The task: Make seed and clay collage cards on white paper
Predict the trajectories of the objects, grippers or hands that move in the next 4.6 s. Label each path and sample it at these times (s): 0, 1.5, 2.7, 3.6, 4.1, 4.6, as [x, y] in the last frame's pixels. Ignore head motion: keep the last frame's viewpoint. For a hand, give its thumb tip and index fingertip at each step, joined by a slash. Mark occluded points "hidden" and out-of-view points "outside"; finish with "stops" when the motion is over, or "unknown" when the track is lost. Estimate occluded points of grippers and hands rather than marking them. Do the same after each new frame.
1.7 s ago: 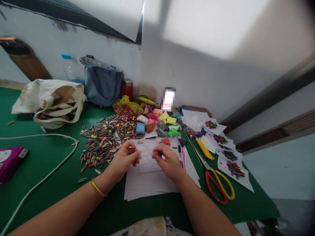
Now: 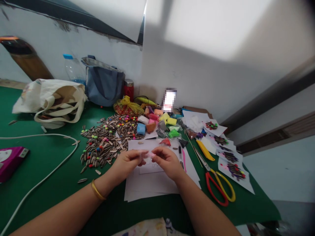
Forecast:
small piece of pink clay: [151, 155] [151, 153] [151, 150] [147, 150] stops
left hand: [145, 158]/[148, 152] [145, 156]/[145, 158] [144, 155]/[146, 152] [142, 159]/[143, 153] [146, 159]/[146, 160] [141, 160]/[143, 160]
right hand: [152, 157]/[153, 154] [156, 154]/[153, 153] [156, 152]/[155, 149] [150, 161]/[148, 162] [154, 160]/[152, 160] [151, 161]/[149, 162]

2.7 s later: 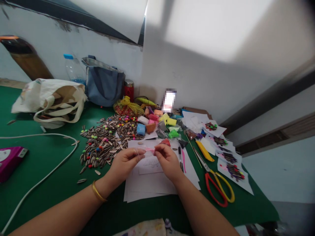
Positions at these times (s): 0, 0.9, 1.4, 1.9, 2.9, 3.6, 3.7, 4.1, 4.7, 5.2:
small clear plastic bag: [149, 152] [146, 158] [148, 155] [146, 158] [144, 150] [141, 157] [141, 156] [143, 156] [145, 157] [144, 164]
small piece of pink clay: [151, 151] [147, 151] [144, 150] [145, 149] [146, 147] [146, 155] [148, 154] [147, 152] [146, 156] [144, 164]
left hand: [143, 155]/[145, 153] [142, 160]/[143, 154] [145, 160]/[145, 161] [141, 160]/[143, 161] [141, 152]/[139, 148] [144, 154]/[142, 152] [144, 153]/[140, 151] [147, 157]/[144, 154] [146, 157]/[145, 153] [145, 159]/[144, 164]
right hand: [156, 152]/[155, 150] [150, 161]/[148, 163] [154, 161]/[151, 160] [151, 161]/[149, 163] [156, 151]/[154, 143] [151, 155]/[151, 151] [150, 156]/[153, 153] [145, 162]/[144, 161] [148, 156]/[148, 157] [149, 163]/[150, 164]

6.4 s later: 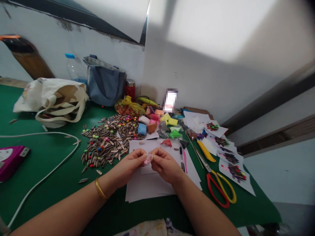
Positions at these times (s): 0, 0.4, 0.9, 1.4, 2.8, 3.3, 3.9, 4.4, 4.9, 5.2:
small clear plastic bag: [148, 159] [146, 161] [143, 167] [150, 159] [151, 154] stops
small piece of pink clay: [147, 161] [143, 164] [139, 172] [149, 161] [145, 152] [147, 155] [147, 155] [147, 153] [143, 147] [145, 153]
left hand: [148, 156]/[145, 160] [145, 154]/[142, 158] [145, 157]/[144, 152] [140, 151]/[147, 147] [143, 153]/[144, 149] [147, 157]/[148, 153] [148, 157]/[147, 153] [146, 158]/[145, 151] [143, 150]/[143, 145] [144, 154]/[146, 152]
right hand: [153, 156]/[154, 158] [151, 157]/[152, 159] [152, 165]/[152, 167] [155, 155]/[157, 156] [157, 157]/[151, 146] [156, 161]/[151, 150] [154, 155]/[154, 148] [157, 159]/[161, 151] [156, 159]/[159, 152] [156, 162]/[155, 152]

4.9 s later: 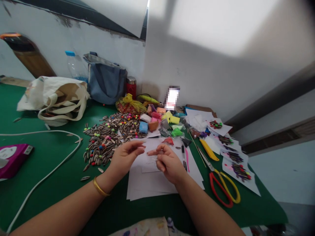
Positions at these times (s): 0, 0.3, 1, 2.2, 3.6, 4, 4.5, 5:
small clear plastic bag: [153, 154] [152, 155] [151, 161] [150, 159] [169, 145] [187, 149] stops
small piece of pink clay: [144, 145] [147, 151] [146, 158] hidden [147, 155] [150, 157] stops
left hand: [144, 149]/[144, 144] [145, 152]/[147, 150] [147, 155]/[145, 160] [149, 158]/[145, 162] [147, 152]/[146, 151] [149, 155]/[149, 143] [152, 157]/[150, 165] [151, 159]/[149, 155]
right hand: [158, 157]/[160, 151] [157, 161]/[157, 150] [155, 158]/[154, 148] [153, 154]/[154, 155] [173, 144]/[169, 137] [151, 160]/[150, 150] [149, 163]/[147, 154] [151, 159]/[151, 159]

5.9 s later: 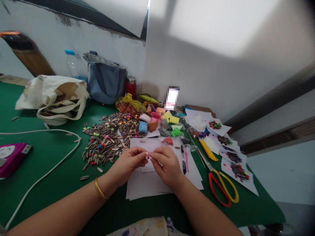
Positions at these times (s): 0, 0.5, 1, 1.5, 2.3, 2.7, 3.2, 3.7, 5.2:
left hand: [149, 154]/[147, 155] [150, 156]/[146, 155] [152, 161]/[147, 159] [153, 158]/[150, 159] [152, 158]/[148, 159] stops
right hand: [153, 160]/[147, 154] [148, 162]/[147, 154] [152, 158]/[147, 157] [152, 157]/[152, 160] [153, 158]/[150, 157] [152, 157]/[151, 158] [149, 162]/[147, 156] [153, 159]/[148, 154] [150, 159]/[149, 160]

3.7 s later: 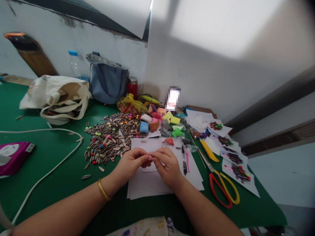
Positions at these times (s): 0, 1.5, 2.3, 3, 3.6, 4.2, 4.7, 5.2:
left hand: [153, 156]/[149, 159] [151, 156]/[149, 153] [151, 156]/[150, 152] [152, 158]/[150, 161] [152, 156]/[152, 162] [151, 156]/[151, 156] [150, 155]/[150, 156] [152, 157]/[150, 150]
right hand: [155, 159]/[149, 154] [151, 159]/[150, 160] [152, 158]/[152, 154] [154, 156]/[151, 153] [151, 158]/[150, 159] [151, 158]/[149, 157] stops

